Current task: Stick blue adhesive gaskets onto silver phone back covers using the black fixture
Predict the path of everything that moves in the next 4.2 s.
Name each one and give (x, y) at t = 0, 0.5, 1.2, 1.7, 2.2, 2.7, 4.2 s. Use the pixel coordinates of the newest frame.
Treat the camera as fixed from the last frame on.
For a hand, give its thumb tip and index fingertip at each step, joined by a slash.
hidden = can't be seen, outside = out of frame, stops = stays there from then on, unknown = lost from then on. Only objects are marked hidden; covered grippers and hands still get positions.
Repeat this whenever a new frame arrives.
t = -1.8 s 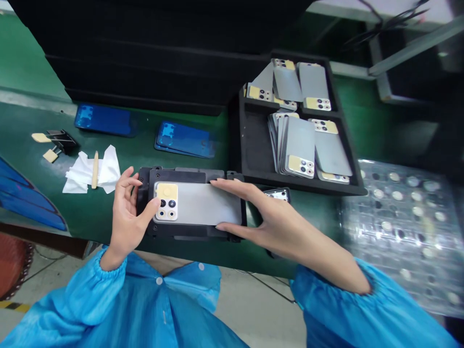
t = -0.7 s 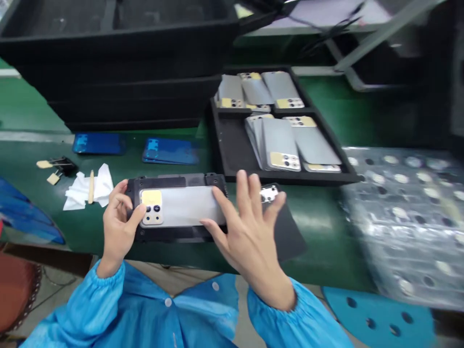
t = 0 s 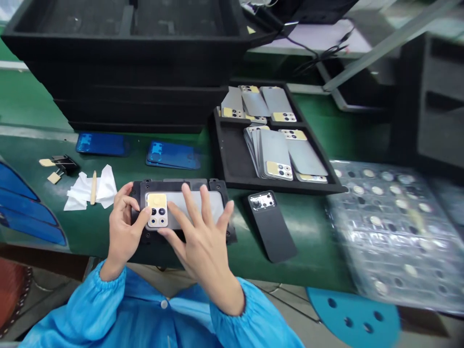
silver phone back cover: (185, 210) (181, 209) (190, 242) (190, 281) (170, 269) (149, 255) (160, 249)
left hand: (151, 207)/(134, 214) (149, 205)/(133, 210) (186, 290)/(173, 240) (161, 258)/(205, 277) unknown
right hand: (155, 226)/(164, 206) (202, 208)/(199, 192) (238, 266)/(235, 273) (222, 314)/(245, 291) (239, 268)/(251, 266) (172, 301)/(178, 330) (178, 281)/(194, 273)

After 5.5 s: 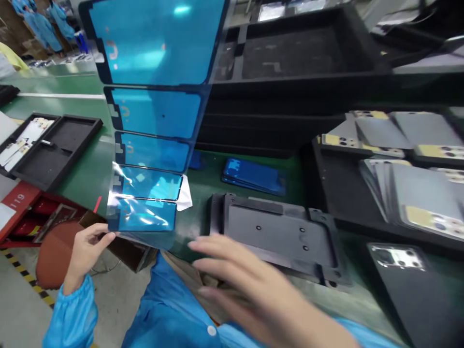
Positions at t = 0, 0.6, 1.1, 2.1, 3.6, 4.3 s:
silver phone back cover: (413, 295) (413, 295) (413, 295) (426, 286) (337, 306) (293, 230)
blue adhesive gasket: (145, 215) (167, 220) (297, 225) (278, 222) (300, 224) hidden
clear sheet of blue gaskets: (154, 121) (154, 120) (176, 187) stops
left hand: (117, 232)/(113, 233) (130, 241)/(136, 233) (165, 232)/(169, 227) (262, 241)/(266, 219) (241, 242)/(228, 217) (243, 211)/(226, 192)
right hand: (204, 277)/(193, 262) (179, 245)/(160, 233) (319, 235)/(446, 235) (399, 295)/(459, 294) outside/(380, 287) (316, 250)/(317, 211)

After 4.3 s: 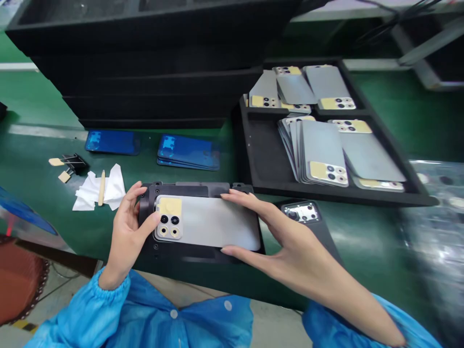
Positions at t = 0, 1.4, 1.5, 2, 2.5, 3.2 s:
silver phone back cover: (207, 221) (206, 219) (206, 219) (204, 218) (204, 215) (200, 214)
left hand: (160, 212)/(145, 191) (160, 214)/(146, 193) (160, 214)/(148, 196) (159, 213)/(154, 210) (157, 208)/(152, 206) (158, 209)/(148, 202)
right hand: (226, 238)/(224, 198) (220, 238)/(221, 198) (219, 238)/(220, 197) (211, 242)/(204, 192) (237, 215)/(232, 200) (186, 263)/(194, 227)

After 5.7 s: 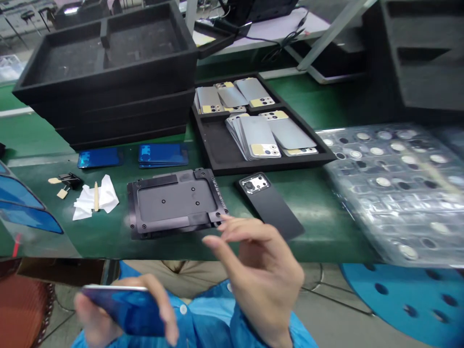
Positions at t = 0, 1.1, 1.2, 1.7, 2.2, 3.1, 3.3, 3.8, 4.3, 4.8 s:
silver phone back cover: (127, 309) (111, 260) (111, 261) (104, 261) (104, 261) (157, 292) (141, 276) (155, 246) (159, 158) (163, 157)
left hand: (77, 285)/(132, 277) (80, 228)/(124, 227) (80, 229)/(124, 227) (59, 247)/(99, 225) (56, 246)/(102, 226) (143, 345)/(140, 256) (111, 327)/(120, 250) (79, 318)/(88, 249) (67, 269)/(68, 252) (1, 246)/outside
right hand: (208, 239)/(225, 249) (144, 290)/(146, 311) (144, 289)/(147, 311) (130, 312)/(126, 331) (113, 331)/(124, 340) (161, 312)/(165, 267) (147, 324)/(150, 267) (143, 268)/(142, 221) (161, 169)/(151, 155) (155, 169)/(152, 159)

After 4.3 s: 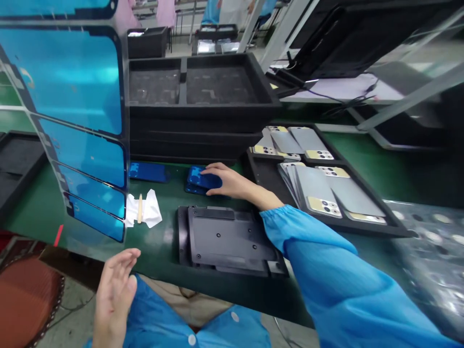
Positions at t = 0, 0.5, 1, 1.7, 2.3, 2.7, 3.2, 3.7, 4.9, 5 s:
silver phone back cover: (329, 264) (329, 264) (329, 264) (329, 264) (329, 264) (329, 264) (325, 256) (347, 267) (244, 309) (242, 309)
blue adhesive gasket: (94, 218) (94, 218) (94, 218) (153, 256) (241, 231) (239, 230) (232, 227) (262, 231) stops
clear sheet of blue gaskets: (78, 135) (78, 135) (105, 134) (101, 141) (161, 213) stops
left hand: (128, 274)/(127, 256) (62, 230)/(53, 224) (85, 260)/(87, 260) (80, 254)/(52, 228) (179, 264)/(182, 244) (217, 249)/(221, 228) (216, 248)/(219, 227) (259, 291)/(303, 288) (255, 266)/(222, 227) (251, 266)/(221, 229)
right hand: (207, 190)/(199, 174) (215, 193)/(211, 182) (105, 298)/(85, 266) (161, 263)/(170, 253) (250, 238)/(306, 221) (255, 242)/(288, 219) (322, 265)/(353, 257) (338, 284)/(385, 273) outside/(241, 310) outside/(236, 310)

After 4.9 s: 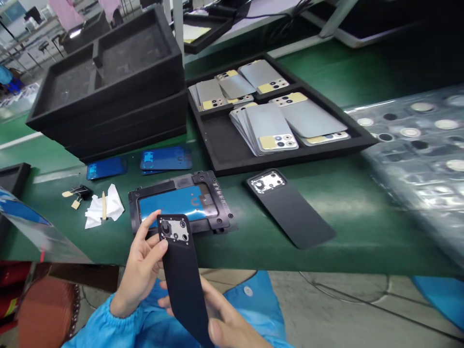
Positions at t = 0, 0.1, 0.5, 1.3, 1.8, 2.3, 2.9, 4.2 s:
silver phone back cover: (184, 277) (183, 278) (180, 280) (189, 246) (185, 208) stops
left hand: (169, 238)/(159, 209) (166, 239)/(157, 210) (163, 243)/(157, 215) (132, 229)/(131, 219) (133, 209)/(133, 200) (142, 214)/(121, 199) (142, 215)/(119, 201) (147, 216)/(141, 204)
right hand: (214, 332)/(170, 280) (209, 333)/(168, 281) (202, 345)/(166, 285) (209, 272)/(216, 211) (207, 218)/(188, 176) (206, 215)/(185, 182) (202, 216)/(182, 186) (201, 218)/(181, 190)

